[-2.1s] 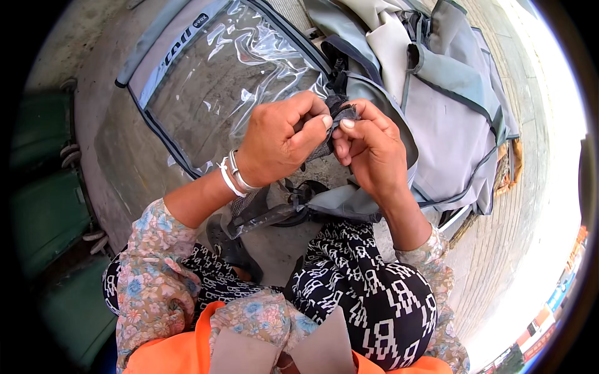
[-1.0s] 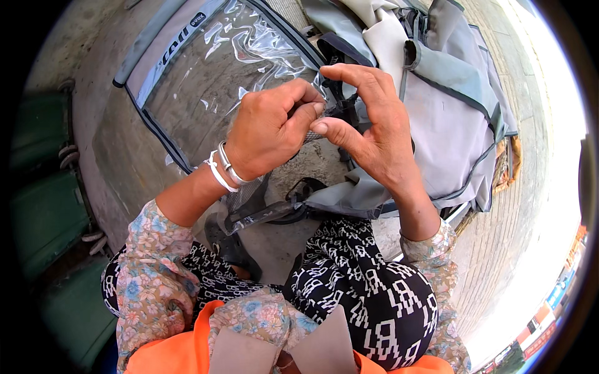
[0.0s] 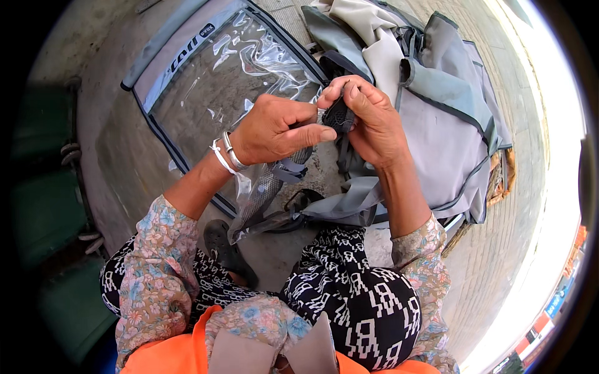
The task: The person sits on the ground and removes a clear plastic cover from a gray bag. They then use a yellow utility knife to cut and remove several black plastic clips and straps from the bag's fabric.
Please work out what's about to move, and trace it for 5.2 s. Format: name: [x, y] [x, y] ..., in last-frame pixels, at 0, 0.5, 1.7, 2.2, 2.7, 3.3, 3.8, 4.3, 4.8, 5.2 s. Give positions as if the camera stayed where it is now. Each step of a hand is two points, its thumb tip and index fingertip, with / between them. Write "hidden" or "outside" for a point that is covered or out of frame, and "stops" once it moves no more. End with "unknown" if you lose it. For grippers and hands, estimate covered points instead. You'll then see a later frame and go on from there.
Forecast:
gray fabric bag: [421, 122] [405, 114] [391, 110] [368, 108] [364, 99] [359, 101] [324, 101] [365, 100] [373, 100] [380, 95]
clear plastic sheet: [229, 98] [252, 126] [228, 149] [209, 148] [214, 146] [202, 148] [193, 143] [209, 152] [215, 142] [201, 116]
left hand: [323, 128]/[303, 130] [184, 156]/[159, 159] [184, 89]/[173, 91] [149, 108]/[154, 80] [258, 86]/[248, 83] [170, 95]/[155, 100] [189, 74]/[178, 75] [222, 101]/[219, 100] [271, 58]/[266, 58] [257, 143]/[239, 144]
right hand: [350, 80]/[331, 96] [460, 119]/[456, 136] [422, 123]/[433, 120] [419, 104]/[416, 78] [292, 87]/[304, 84] [366, 127]/[375, 121] [264, 61]/[312, 14] [322, 30]/[312, 51] [318, 16]/[309, 17] [370, 11]/[358, 14]

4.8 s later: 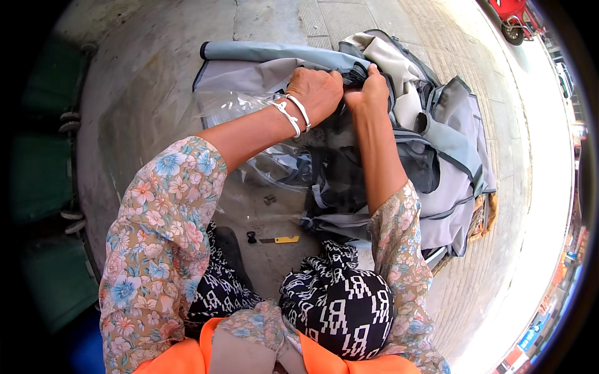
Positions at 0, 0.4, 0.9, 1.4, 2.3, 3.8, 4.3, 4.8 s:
gray fabric bag: [398, 145] [398, 139] [378, 132] [375, 134] [356, 139] [366, 128] [386, 141] [368, 143]
clear plastic sheet: [257, 154] [267, 130] [205, 155] [219, 160] [233, 163] [208, 154] [190, 157] [202, 143]
left hand: [329, 91]/[324, 90] [319, 168]/[300, 165] [139, 100]/[132, 111] [283, 119]/[267, 110] [274, 90]/[263, 74] [314, 123]/[303, 121] [102, 148]/[104, 160] [282, 145]/[280, 113]
right hand: [370, 63]/[361, 60] [408, 66]/[396, 65] [423, 72]/[410, 75] [286, 96]/[298, 89] [335, 76]/[340, 75] [376, 43]/[355, 46] [483, 98]/[471, 95] [289, 111]/[292, 104]

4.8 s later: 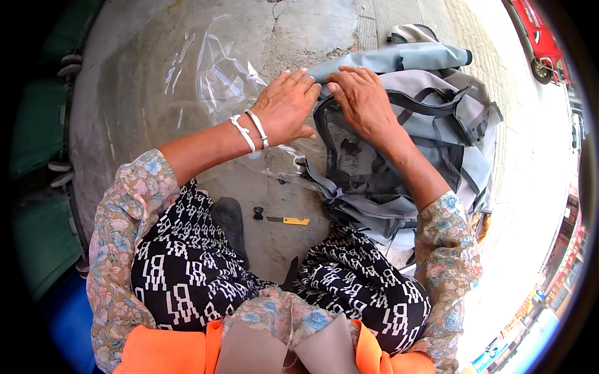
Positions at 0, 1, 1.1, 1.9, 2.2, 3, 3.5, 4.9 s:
gray fabric bag: [412, 140] [402, 136] [400, 138] [341, 113] [341, 113] [341, 113] [341, 113] [435, 134]
clear plastic sheet: [220, 103] [148, 80] [148, 76] [110, 30] [95, 128] [130, 124] [132, 120] [138, 82]
left hand: [312, 120]/[318, 86] [95, 18]/[102, 24] [89, 12]/[97, 18] unknown
right hand: [332, 86]/[335, 79] [460, 88]/[461, 84] [449, 81]/[450, 75] unknown

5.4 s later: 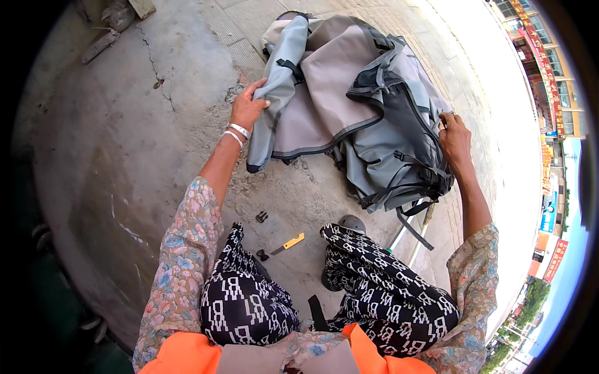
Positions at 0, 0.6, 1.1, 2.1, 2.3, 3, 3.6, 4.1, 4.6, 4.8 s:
gray fabric bag: [356, 112] [343, 125] [346, 118] [372, 105] [377, 97] [373, 55] [355, 84] [382, 86] [381, 62] [382, 63]
left hand: [256, 101]/[254, 81] [60, 196]/[58, 192] [238, 138]/[242, 117] [278, 128]/[280, 124] [292, 156]/[295, 152] [257, 92]/[245, 82] [270, 28]/[264, 18] [230, 86]/[230, 86] [234, 110]/[235, 110] [241, 115]/[242, 115]
right hand: [444, 129]/[439, 114] [384, 123]/[402, 105] [271, 106]/[272, 98] [383, 59]/[383, 44] [310, 76]/[310, 49] outside [436, 24]/[438, 9] [460, 71]/[456, 64] [331, 71]/[347, 45] [338, 74]/[340, 63]

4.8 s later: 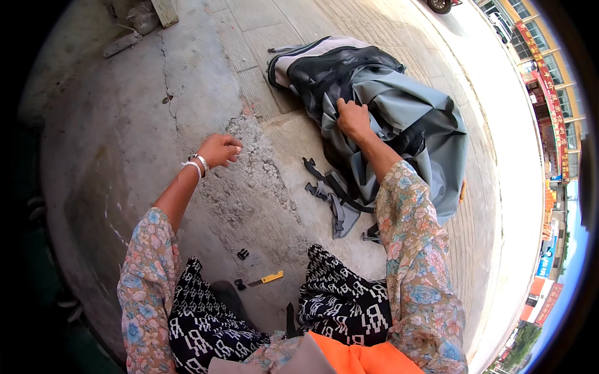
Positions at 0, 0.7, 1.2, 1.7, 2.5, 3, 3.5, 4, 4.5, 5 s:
gray fabric bag: [379, 117] [395, 138] [352, 146] [362, 151] [324, 166] [261, 156] [285, 152] [279, 134] [291, 137] [348, 172]
left hand: [236, 149]/[238, 148] [290, 101]/[281, 89] [286, 163]/[279, 154] [294, 151]/[291, 163] [119, 59]/[127, 50] [73, 65]/[79, 64] [253, 207]/[267, 202] [204, 92]/[216, 77] [178, 127]/[190, 116] [221, 199]/[230, 192]
right hand: [339, 117]/[343, 106] [478, 100]/[478, 82] [396, 111]/[398, 104] [348, 135]/[353, 130] [419, 196]/[439, 190] [397, 106]/[399, 92] [352, 101]/[369, 73] [347, 97]/[362, 60] [331, 128]/[334, 121] [295, 167]/[303, 157]

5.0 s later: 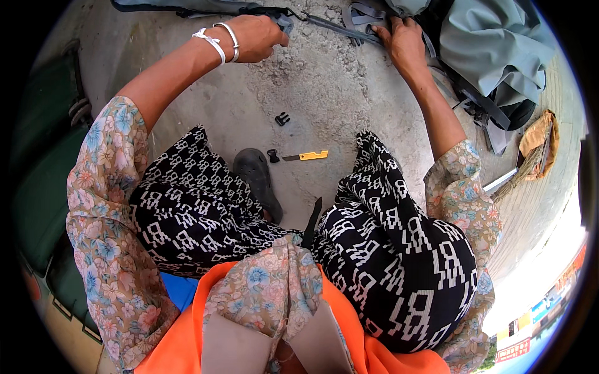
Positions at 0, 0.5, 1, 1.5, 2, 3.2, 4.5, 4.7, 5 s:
yellow utility knife: [307, 156] [307, 156] [307, 156] [307, 156] [307, 156] [307, 70] [377, 55] [378, 55] [374, 52]
gray strap piece with clips: [360, 19] [358, 19] [319, 19] [303, 23] [297, 23] [305, 33] [318, 52] [324, 55] [335, 64]
black pronged plastic clip: [282, 119] [282, 119] [285, 119] hidden hidden [306, 115] stops
black plastic clip: [369, 35] [371, 46] [309, 98] [259, 147] [259, 147] [259, 147] [259, 147] hidden hidden
left hand: [264, 45]/[281, 38] [354, 22]/[346, 3] [307, 25]/[311, 22] [284, 18]/[279, 14] [274, 39]/[265, 30] [292, 72]/[288, 81] [309, 35]/[316, 46] [313, 34]/[323, 40] [329, 41]/[340, 56]
right hand: [377, 27]/[390, 20] [363, 50]/[367, 38] [300, 124]/[293, 113] [287, 129]/[283, 123] [292, 130]/[290, 123] [313, 77]/[319, 74] [354, 55]/[348, 57] [345, 58]/[348, 50] [354, 56]/[364, 49]

